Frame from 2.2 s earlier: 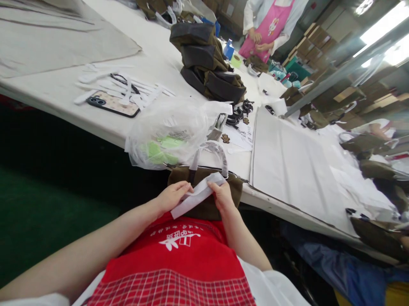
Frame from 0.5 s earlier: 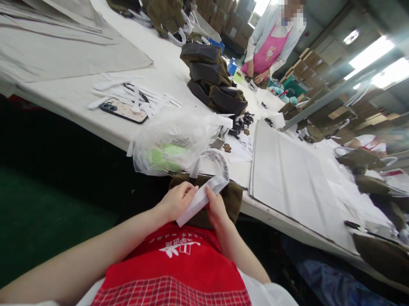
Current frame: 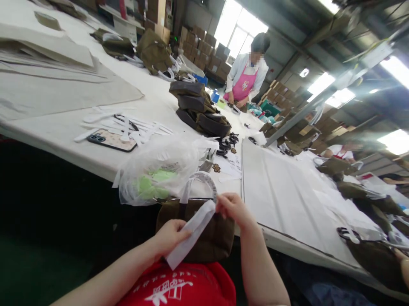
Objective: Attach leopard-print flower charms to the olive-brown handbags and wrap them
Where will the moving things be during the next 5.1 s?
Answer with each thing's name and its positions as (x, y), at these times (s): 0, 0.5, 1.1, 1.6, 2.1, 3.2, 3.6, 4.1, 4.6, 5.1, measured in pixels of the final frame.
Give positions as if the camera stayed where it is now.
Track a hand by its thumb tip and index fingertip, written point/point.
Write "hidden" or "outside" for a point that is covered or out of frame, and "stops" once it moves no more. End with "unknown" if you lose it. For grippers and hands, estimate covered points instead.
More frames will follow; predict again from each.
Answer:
left hand: (195, 232)/(191, 238) (196, 234)/(191, 239) (198, 235)/(195, 239) (197, 232)/(196, 237) (196, 230)/(195, 233) (176, 245)/(178, 230) (178, 247)/(177, 243) (180, 249)/(180, 241) (179, 249)/(182, 241) (182, 246)/(183, 240)
right hand: (214, 196)/(215, 208) (209, 159)/(211, 162) (212, 171)/(214, 174) (198, 228)/(202, 235) (199, 235)/(198, 236) (219, 164)/(220, 168) (209, 159)/(211, 163) (215, 175)/(215, 176) (183, 245)/(187, 254) (181, 244)/(186, 257)

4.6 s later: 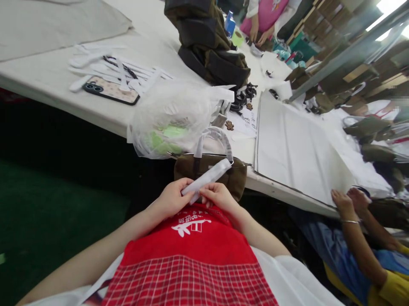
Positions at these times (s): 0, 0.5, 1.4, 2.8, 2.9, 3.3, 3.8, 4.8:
olive-brown handbag: (211, 178) (211, 177) (216, 182) (223, 190) (227, 188) (221, 185) (227, 178) (229, 182)
white wrapping paper strip: (206, 179) (208, 180) (225, 195) hidden hidden hidden hidden hidden
leopard-print flower charm: hidden hidden hidden hidden (241, 175) (230, 170) (231, 178) (243, 182)
left hand: (196, 193)/(198, 188) (198, 191)/(198, 187) (206, 175)/(204, 171) unknown
right hand: (199, 190)/(202, 197) (197, 190)/(201, 199) (260, 183)/(255, 183) (253, 174)/(247, 163) (252, 168)/(251, 157) (246, 175)/(242, 175) (240, 171)/(234, 176) (243, 178)/(241, 181)

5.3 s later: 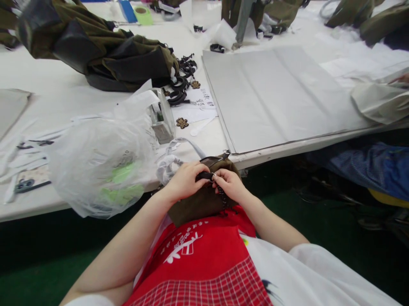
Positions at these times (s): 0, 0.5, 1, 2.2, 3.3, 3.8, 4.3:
leopard-print flower charm: (219, 187) (218, 191) (207, 180) (208, 178) (213, 170) (210, 177) (211, 184)
left hand: (205, 179)/(209, 174) (206, 181)/(211, 176) (195, 174)/(195, 163) (206, 176)/(207, 180) (198, 166)/(197, 167) (205, 176)/(201, 188) (203, 179)/(203, 187)
right hand: (212, 178)/(214, 180) (214, 176)/(212, 180) (215, 173)/(215, 176) (213, 178)/(207, 173) (211, 175)/(210, 175) (209, 177)/(207, 176) (211, 180)/(212, 180)

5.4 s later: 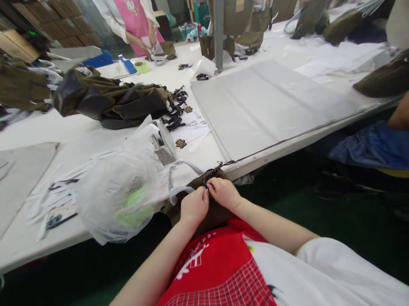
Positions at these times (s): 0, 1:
leopard-print flower charm: (210, 178) (217, 147)
left hand: (205, 191)/(205, 195) (186, 193)/(177, 178)
right hand: (209, 185)/(208, 186) (213, 138)/(215, 142)

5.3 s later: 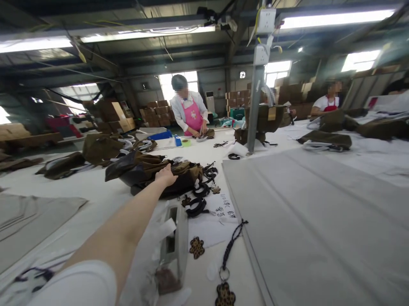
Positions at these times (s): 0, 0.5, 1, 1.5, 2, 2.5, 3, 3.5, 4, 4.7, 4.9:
olive-brown handbag: (157, 170) (128, 157) hidden hidden hidden hidden hidden hidden hidden hidden outside
left hand: (177, 175)/(170, 166) (113, 128)/(106, 130) unknown

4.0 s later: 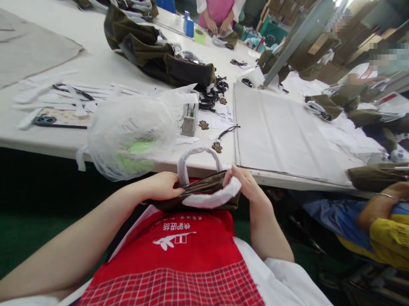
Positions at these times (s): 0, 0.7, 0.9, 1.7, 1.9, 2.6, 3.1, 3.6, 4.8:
olive-brown handbag: (198, 192) (201, 193) (201, 193) (202, 193) (200, 193) (201, 192) (198, 194) (200, 186) (194, 182)
left hand: (186, 191)/(186, 189) (185, 173)/(185, 173) (187, 191)/(186, 187) (184, 186)/(189, 186) (186, 187)/(191, 185) (185, 183)/(193, 180) (184, 175)/(191, 177) (184, 174)/(188, 174) (189, 162)/(193, 161)
right hand: (230, 168)/(223, 186) (190, 205)/(192, 216) (192, 193)/(191, 192) (190, 190)/(190, 189) (195, 189)/(194, 189) (202, 185)/(201, 184) (191, 192)/(195, 193) (191, 191)/(193, 189) (184, 167)/(183, 171)

